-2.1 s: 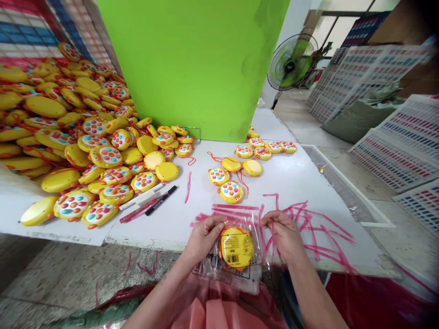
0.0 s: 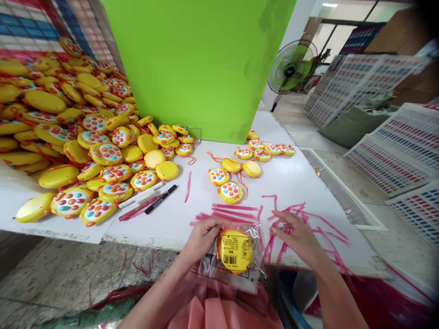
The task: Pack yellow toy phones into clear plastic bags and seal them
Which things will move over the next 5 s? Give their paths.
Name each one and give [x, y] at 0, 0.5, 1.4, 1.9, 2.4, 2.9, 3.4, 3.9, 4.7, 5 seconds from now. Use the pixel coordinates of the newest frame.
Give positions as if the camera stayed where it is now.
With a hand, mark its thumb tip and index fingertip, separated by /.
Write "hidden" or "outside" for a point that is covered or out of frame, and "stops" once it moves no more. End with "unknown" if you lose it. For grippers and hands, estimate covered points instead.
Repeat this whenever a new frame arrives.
yellow toy phone in clear bag: [235, 250] [235, 251] [236, 251] [332, 167] hidden hidden hidden hidden hidden hidden
yellow toy phone: [230, 192] [230, 192] [230, 192] [230, 192] [236, 193] [229, 231] [280, 206] [253, 214] stops
left hand: [222, 225]/[231, 224] [221, 223]/[227, 217] [222, 223]/[226, 227] [229, 235]/[235, 232] [230, 234]/[232, 232] [211, 215]/[213, 210] [224, 225]/[230, 225] [223, 230]/[225, 229] [224, 223]/[222, 223] [226, 225]/[222, 223]
right hand: [273, 227]/[272, 213] [255, 226]/[249, 216] [256, 226]/[249, 216] [264, 191]/[264, 178] [240, 204]/[233, 186] [239, 231]/[231, 212] [285, 210]/[290, 193] [260, 211]/[254, 206] stops

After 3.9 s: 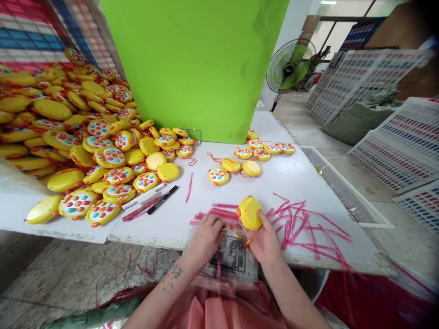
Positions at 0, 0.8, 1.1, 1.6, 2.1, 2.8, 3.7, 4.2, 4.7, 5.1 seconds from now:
yellow toy phone: [250, 213] [252, 213] [251, 214] [251, 214] [250, 214] [250, 214] [244, 201] [234, 196] [236, 196] [240, 202]
left hand: [222, 230]/[224, 228] [223, 223]/[221, 223] [225, 224]/[221, 223] [224, 221]/[221, 222] [226, 222]/[222, 222] [229, 221]/[224, 219] [235, 232]/[234, 230] [236, 236]/[238, 235] [236, 234]/[235, 235] [236, 232]/[235, 232]
right hand: [257, 209]/[252, 205] [261, 211]/[256, 203] [260, 211]/[255, 204] [259, 211]/[254, 203] [261, 212]/[255, 202] [259, 211]/[254, 204] [246, 202]/[253, 187] [238, 195]/[242, 186] [240, 195]/[245, 188] [245, 201]/[249, 194]

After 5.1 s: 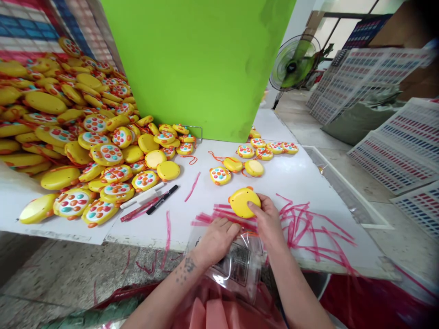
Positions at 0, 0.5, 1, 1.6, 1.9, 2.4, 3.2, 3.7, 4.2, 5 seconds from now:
yellow toy phone: [245, 203] [239, 208] [240, 215] [236, 232] [236, 232] [236, 232] [236, 235] [237, 236] [233, 238] [233, 248]
clear plastic bag: [231, 259] [232, 258] [231, 258] [232, 257] [232, 257] [231, 256] [232, 258] [233, 259] [233, 254] [234, 248]
left hand: [240, 234]/[238, 233] [239, 233]/[237, 232] [235, 229]/[235, 228] [233, 224]/[235, 224] [233, 224]/[235, 224] [232, 223]/[234, 224] [234, 226]/[237, 226] [235, 227]/[236, 227] [234, 224]/[234, 226] [222, 215]/[213, 195]
right hand: [250, 202]/[253, 195] [244, 207]/[246, 199] [244, 212]/[244, 202] [253, 208]/[247, 213] [247, 225]/[243, 218] [248, 221]/[244, 219] [250, 222]/[245, 218] [249, 222]/[245, 218] [246, 216]/[241, 211] [251, 205]/[246, 202]

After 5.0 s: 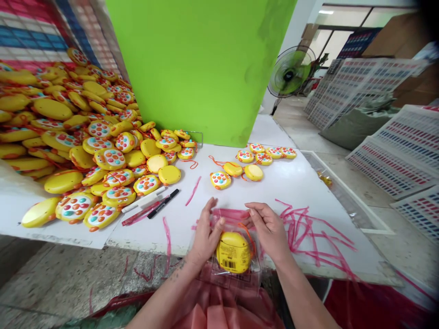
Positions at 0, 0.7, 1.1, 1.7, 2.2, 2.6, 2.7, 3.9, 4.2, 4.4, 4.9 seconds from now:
clear plastic bag: [235, 252] [237, 248] [238, 247] [236, 246] [236, 242] [236, 242] [235, 243] [238, 245] stops
pink adhesive backing strip: hidden [237, 214] [237, 216] [236, 217] [235, 216] [236, 217] [233, 218] [240, 218] [266, 212] [273, 215] [303, 229]
left hand: [222, 219]/[214, 199] [228, 220]/[234, 224] [229, 220]/[234, 224] [228, 219]/[232, 227] [226, 217]/[231, 221] [227, 219]/[232, 223] [228, 219]/[233, 221] [229, 221]/[235, 220] [228, 221]/[234, 220] [228, 221]/[233, 219] [227, 219]/[232, 217]
right hand: [251, 209]/[246, 206] [258, 206]/[255, 202] [256, 208]/[253, 205] [261, 211]/[252, 207] [249, 216]/[245, 214] [251, 216]/[249, 210] [244, 218]/[237, 212] [252, 206]/[248, 206] [282, 210]/[277, 209] [291, 212]/[287, 210] [307, 216]/[299, 208]

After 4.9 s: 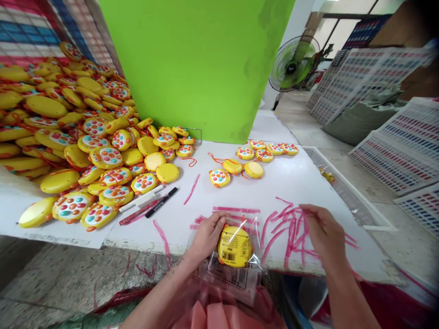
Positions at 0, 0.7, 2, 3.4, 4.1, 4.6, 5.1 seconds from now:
yellow toy phone: [235, 247] [235, 247] [243, 241] hidden hidden hidden hidden
yellow toy phone: [245, 153] [245, 153] [245, 153] [245, 153] [242, 153] [235, 168] [235, 168]
yellow toy phone: [264, 155] [264, 155] [264, 155] [264, 155] [264, 155] [263, 155] [280, 167]
left hand: [226, 218]/[231, 216] [229, 222]/[233, 218] [225, 224]/[233, 227] stops
right hand: [309, 215]/[300, 207] [256, 224]/[254, 223] [271, 213]/[265, 213] [257, 185]/[253, 179] [232, 158]/[235, 151] [252, 155]/[259, 148] [273, 168]/[281, 162]

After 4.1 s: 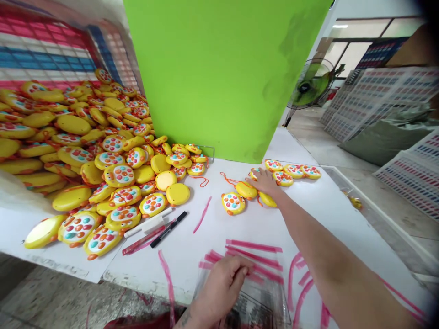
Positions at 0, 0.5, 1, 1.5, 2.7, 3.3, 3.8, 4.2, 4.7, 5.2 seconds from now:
yellow toy phone: [258, 175] [251, 192] stops
yellow toy phone: [283, 178] [282, 178] [303, 195] [283, 260] [273, 266] [272, 266] [286, 264] [289, 293] [288, 290] [265, 264]
yellow toy phone: [294, 171] [294, 171] [292, 178] [300, 185] stops
clear plastic bag: [247, 302] [247, 302] [247, 302] [247, 305] [245, 304] [244, 304] [244, 306] [247, 312] stops
left hand: [245, 270]/[255, 271] [244, 269]/[254, 272] [245, 269]/[254, 270] [252, 275]/[257, 274] [258, 283]/[252, 275] [257, 282]/[251, 273] [253, 281]/[253, 285] [257, 285]/[258, 273] [258, 284]/[259, 275] [260, 289]/[262, 285]
right hand: [246, 179]/[249, 172] [269, 177]/[277, 169] [295, 195]/[304, 188] [280, 259]/[275, 240] [267, 272]/[270, 255] [267, 272]/[269, 255] [280, 268]/[284, 246] [291, 309]/[281, 271] [292, 303]/[282, 265] [273, 272]/[271, 241]

